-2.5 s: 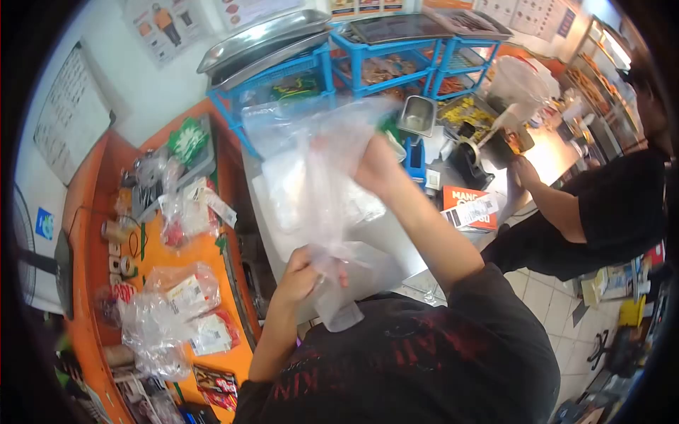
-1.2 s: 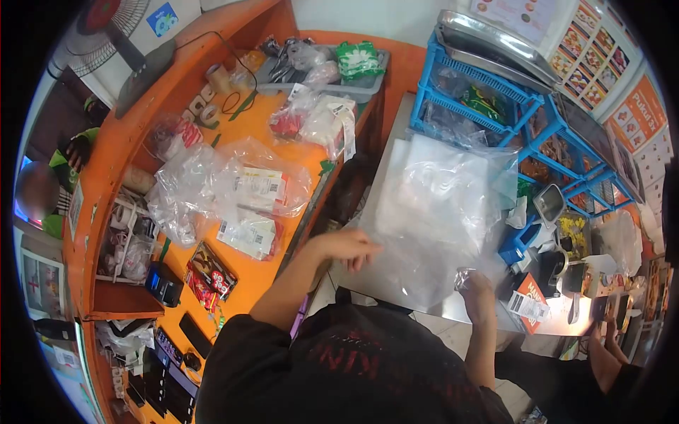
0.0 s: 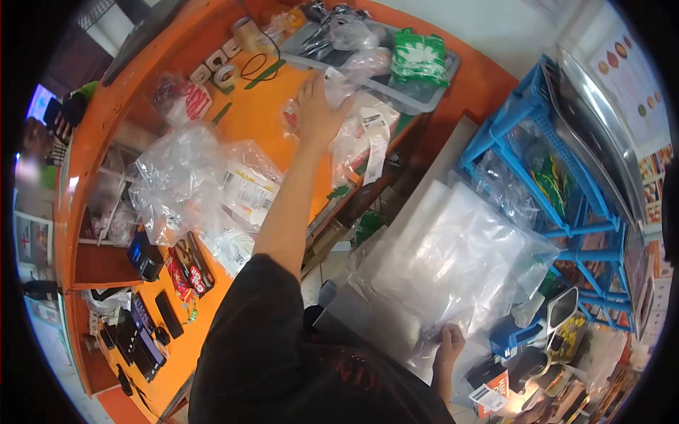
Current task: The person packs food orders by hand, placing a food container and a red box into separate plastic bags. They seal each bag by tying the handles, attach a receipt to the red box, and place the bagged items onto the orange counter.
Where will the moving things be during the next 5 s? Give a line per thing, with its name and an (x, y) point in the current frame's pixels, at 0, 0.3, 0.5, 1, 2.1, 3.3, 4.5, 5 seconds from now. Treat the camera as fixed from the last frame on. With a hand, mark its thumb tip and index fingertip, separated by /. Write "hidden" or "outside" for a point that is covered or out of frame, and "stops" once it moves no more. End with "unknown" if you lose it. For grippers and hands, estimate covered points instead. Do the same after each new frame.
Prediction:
clear plastic bag: (382, 318) (378, 315) (376, 315) (382, 322) (384, 325) (401, 359) (383, 370) (398, 390)
bagged red food container: (306, 111) (307, 113) (300, 109) (257, 111) (318, 106) stops
left hand: (354, 106)/(331, 79) (368, 126)/(352, 98) (323, 100)/(325, 111) (272, 133)/(275, 103) (340, 85)/(357, 56) (362, 301)/(370, 300) (334, 307)/(344, 308) (378, 383)/(401, 363)
right hand: (446, 327)/(442, 331) (439, 328)/(436, 333) (439, 329)/(437, 336) (438, 329)/(435, 335) (439, 327)/(434, 328) (459, 385)/(444, 387) (423, 408)/(417, 402) (445, 397)/(411, 403)

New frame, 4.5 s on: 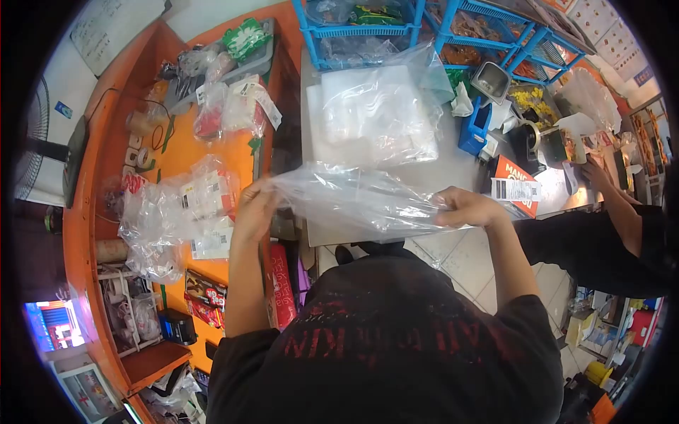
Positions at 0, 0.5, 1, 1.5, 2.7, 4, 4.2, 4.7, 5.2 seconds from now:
clear plastic bag: (355, 201) (377, 200) (380, 194) (378, 205) (377, 206) (363, 203) (364, 197) (369, 184) (380, 193)
left hand: (273, 180)/(283, 178) (365, 217)/(362, 184) (347, 190)/(342, 184) (355, 193)/(347, 178) (356, 220)/(356, 200) (366, 112)/(357, 100) (378, 46)/(368, 46) (352, 17)/(343, 9) (351, 49)/(347, 35)
right hand: (435, 215)/(427, 217) (411, 164)/(388, 192) (428, 171)/(442, 151) (407, 207)/(413, 178) (518, 167)/(520, 168) (385, 208)/(392, 186) (393, 196)/(397, 185) (420, 157)/(419, 151) (484, 160)/(486, 156)

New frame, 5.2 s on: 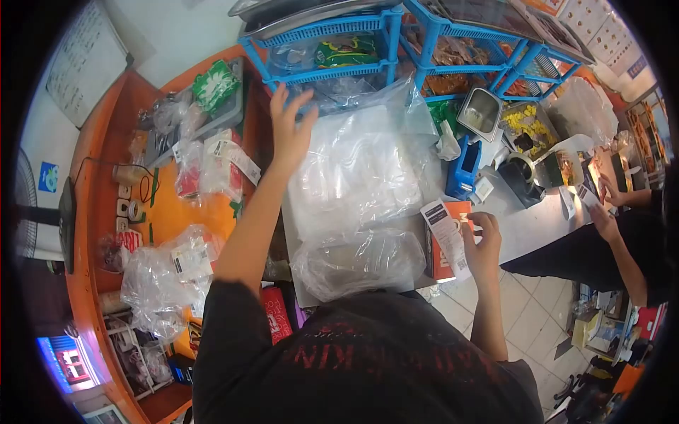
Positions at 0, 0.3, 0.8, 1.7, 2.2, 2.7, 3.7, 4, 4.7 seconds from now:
clear plastic bag: (359, 265) (359, 265) (362, 262) (343, 269) (327, 291) (381, 270) (347, 303) (330, 330) (347, 271)
red food box with receipt: (448, 241) (447, 239) (450, 234) (357, 267) (354, 272) (359, 268) (352, 284) (340, 298) (357, 261)
left hand: (316, 111)/(310, 92) (302, 40)/(311, 40) (364, 289)/(364, 277) (305, 263)/(308, 240) (304, 291)/(305, 279) (386, 294)/(387, 272) (284, 343)/(282, 333) (244, 334)/(242, 329) (358, 274)/(363, 241)
right hand: (469, 224)/(472, 218) (463, 239)/(466, 232) (435, 245)/(479, 221) (363, 298)/(337, 254) (361, 295)/(340, 260) (431, 264)/(427, 267) (377, 309)/(400, 279) (456, 328)/(458, 316) (304, 354)/(291, 353)

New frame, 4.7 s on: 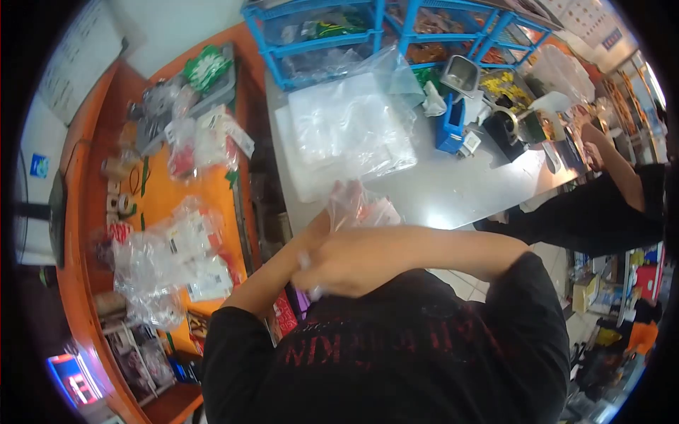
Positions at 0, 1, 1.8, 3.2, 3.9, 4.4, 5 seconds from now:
clear plastic bag: (355, 209) (343, 174) (370, 185) (395, 219) (404, 224) (368, 203) (365, 199)
red food box with receipt: (361, 212) (365, 186) (384, 181) (380, 218) (361, 221) (378, 220) (382, 219)
left hand: (362, 227)/(366, 186) (354, 150)/(359, 153) (357, 180)/(355, 170) (389, 230)/(382, 215) (386, 222)/(386, 204) (380, 212)/(378, 207) (378, 206)/(385, 207)
right hand: (325, 287)/(310, 288) (411, 208)/(429, 146) (464, 143)/(459, 146) (461, 135)/(459, 131) (385, 211)/(383, 204) (399, 221)/(397, 208) (391, 211)/(390, 215)

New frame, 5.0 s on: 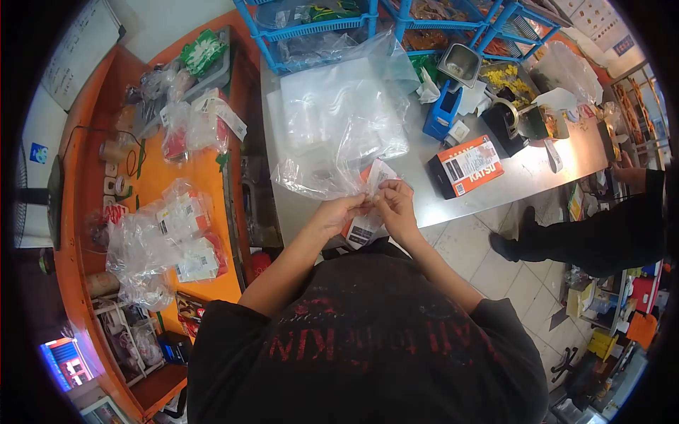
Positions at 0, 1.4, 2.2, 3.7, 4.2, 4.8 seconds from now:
clear plastic bag: (350, 185) (367, 196) (357, 193) (260, 224) (216, 238) (185, 263)
red food box with receipt: (366, 207) (349, 190) (349, 189) (253, 242) (212, 255) (189, 266)
left hand: (363, 194)/(371, 195) (366, 201)/(365, 192) (358, 199)/(355, 190) (256, 247)/(237, 238) (229, 266)/(209, 258) (181, 270)/(188, 268)
right hand: (375, 199)/(375, 204) (382, 191)/(380, 189) (377, 188)/(377, 183) (264, 220)/(260, 201) (213, 257)/(211, 247) (222, 261)/(204, 245)

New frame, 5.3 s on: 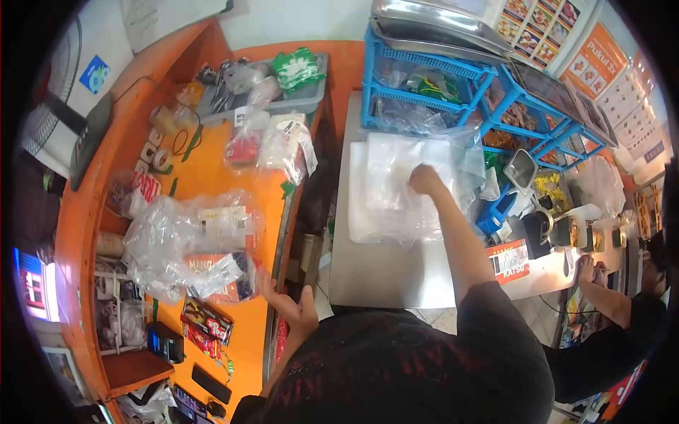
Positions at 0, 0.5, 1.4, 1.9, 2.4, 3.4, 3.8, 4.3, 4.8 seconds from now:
clear plastic bag: (408, 191) (416, 191) (414, 258) (404, 248) (425, 271) (428, 280) (430, 246) (421, 270) (414, 244)
left hand: (302, 290)/(264, 274) (401, 224)/(398, 206) (392, 248)/(404, 245) (388, 251)/(389, 256) (409, 254)/(416, 257) (419, 269)/(404, 273) (330, 222)/(331, 221) (373, 261)/(376, 240) (385, 237)/(381, 230)
right hand: (411, 179)/(412, 174) (422, 172)/(424, 175) (442, 258)/(425, 245) (424, 244)/(421, 243) (408, 250)/(412, 251) (445, 247)/(448, 265) (513, 242)/(499, 241) (474, 239)/(454, 265) (444, 263)/(454, 241)

